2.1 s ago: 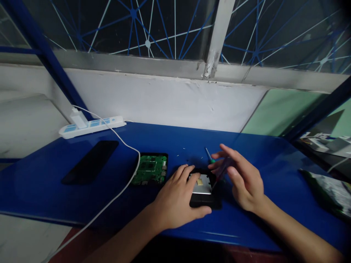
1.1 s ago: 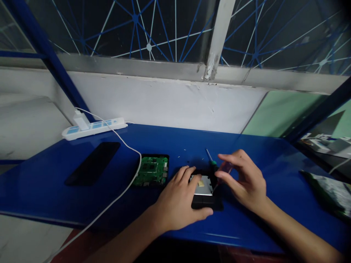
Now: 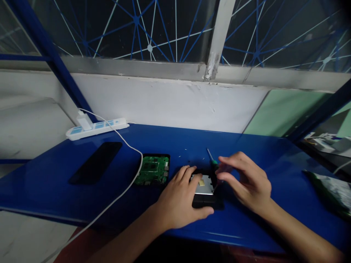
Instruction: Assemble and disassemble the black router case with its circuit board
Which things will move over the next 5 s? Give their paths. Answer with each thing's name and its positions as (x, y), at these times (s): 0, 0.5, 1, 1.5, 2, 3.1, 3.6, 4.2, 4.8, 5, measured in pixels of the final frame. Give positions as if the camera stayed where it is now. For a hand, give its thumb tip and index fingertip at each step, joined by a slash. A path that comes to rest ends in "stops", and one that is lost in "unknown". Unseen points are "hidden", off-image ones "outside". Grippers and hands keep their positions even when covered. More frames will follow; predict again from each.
clear and red handled screwdriver: (221, 176) (220, 177) (221, 173) (221, 176) (209, 161) (213, 160) (210, 165) stops
left hand: (211, 214)/(204, 178) (210, 213)/(203, 178) (210, 215)/(204, 177) (211, 214)/(204, 177) (214, 219)/(205, 179) (206, 220)/(193, 183) (207, 218)/(193, 183) (206, 218)/(193, 184) (207, 217)/(193, 193) (205, 216)/(193, 193)
right hand: (220, 176)/(220, 160) (225, 172)/(224, 153) (219, 177)/(219, 157) (220, 179)/(219, 162) (218, 166)/(223, 159) (221, 151)/(223, 148) (217, 156)/(218, 153) stops

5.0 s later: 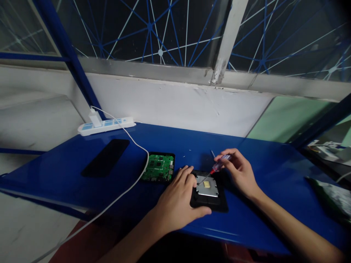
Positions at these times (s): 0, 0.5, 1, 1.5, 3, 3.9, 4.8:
clear and red handled screwdriver: (215, 168) (215, 169) (215, 169) (216, 168) (216, 170) (203, 166) (203, 169)
left hand: (208, 213)/(196, 191) (206, 213)/(198, 189) (207, 213)/(200, 187) (207, 213)/(199, 187) (207, 211)/(198, 185) (209, 213)/(200, 174) (211, 217)/(201, 174)
right hand: (222, 157)/(222, 156) (221, 158)/(222, 155) (222, 158)/(222, 156) (223, 157)/(223, 154) (223, 166)/(224, 158) (209, 169)/(203, 152) (209, 169)/(210, 151)

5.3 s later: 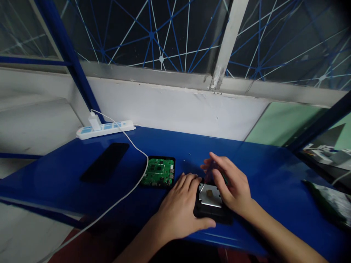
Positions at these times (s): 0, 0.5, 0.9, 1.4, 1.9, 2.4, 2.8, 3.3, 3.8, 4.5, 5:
right hand: (214, 174)/(210, 156) (217, 174)/(212, 154) (211, 177)/(208, 165) (211, 176)/(209, 163) (214, 172)/(211, 154) (217, 171)/(211, 152) (211, 172)/(209, 157) (214, 171)/(211, 154) (217, 173)/(215, 152) (211, 174)/(210, 155) (218, 174)/(212, 154)

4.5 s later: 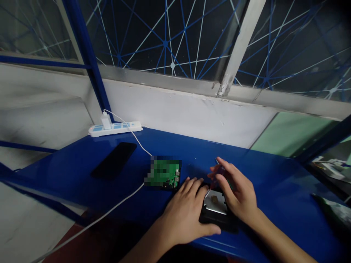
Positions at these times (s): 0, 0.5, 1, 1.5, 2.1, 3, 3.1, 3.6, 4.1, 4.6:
clear and red handled screwdriver: (214, 181) (215, 179) (215, 181) (215, 182) (219, 182) (249, 172) (247, 173) (250, 173) (254, 172) (254, 172)
left hand: (220, 236)/(210, 187) (220, 234)/(211, 186) (218, 235)/(210, 187) (218, 235)/(211, 187) (218, 234)/(209, 187) (218, 233)/(209, 190) (218, 234)/(209, 190) (217, 233)/(208, 192) (233, 234)/(226, 197) (200, 197)/(197, 176)
right hand: (217, 178)/(218, 159) (224, 179)/(220, 158) (218, 182)/(215, 169) (217, 180)/(214, 165) (213, 179)/(214, 170) (241, 157)/(241, 155) (240, 161)/(240, 159) (246, 158)/(245, 160) (254, 155)/(250, 156) (251, 154)/(248, 155)

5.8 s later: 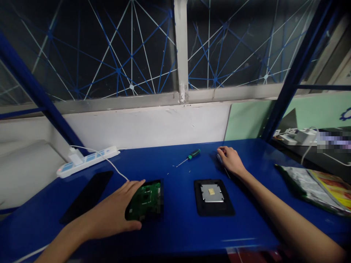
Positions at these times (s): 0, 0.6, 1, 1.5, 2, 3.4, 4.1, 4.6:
green circuit board: (145, 200) (171, 196) (172, 196) (173, 196) (173, 195) (180, 177) (188, 166) (188, 167)
black router case shell: (146, 202) (171, 198) (173, 199) (174, 201) (173, 202) (174, 205) stops
left hand: (137, 224)/(146, 182) (171, 221)/(166, 178) (171, 221)/(166, 178) (170, 226)/(167, 177) (171, 226)/(166, 176) (172, 194)/(170, 158) (183, 180)/(180, 155) (184, 183)/(180, 155)
right hand: (219, 150)/(218, 150) (187, 216)/(182, 184) (187, 224)/(183, 193) (190, 228)/(185, 192) (191, 204)/(179, 180) (197, 187)/(193, 160) (198, 178)/(200, 147) (197, 181)/(201, 147)

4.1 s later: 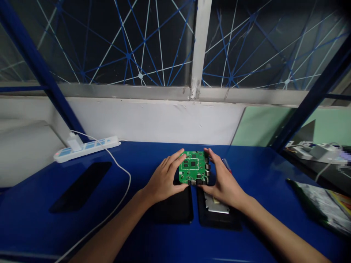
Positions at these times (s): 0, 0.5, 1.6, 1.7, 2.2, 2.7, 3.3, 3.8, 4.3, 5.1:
green circuit board: (194, 168) (194, 170) (196, 178) (196, 177) (196, 171) (194, 174) (193, 173) (192, 174) (191, 175) (184, 174)
left hand: (185, 182)/(187, 155) (186, 186)/(187, 155) (201, 210)/(188, 157) (201, 210)/(188, 157) (195, 192)/(184, 153) (188, 190)/(189, 156) (188, 190)/(188, 155) (191, 191)/(191, 157) (191, 191)/(199, 163) (195, 193)/(177, 153)
right hand: (202, 182)/(209, 149) (201, 185)/(211, 150) (194, 201)/(204, 157) (195, 202)/(204, 156) (200, 187)/(211, 151) (203, 185)/(205, 155) (203, 185)/(205, 153) (201, 185)/(204, 154) (198, 188)/(201, 158) (195, 191)/(202, 156)

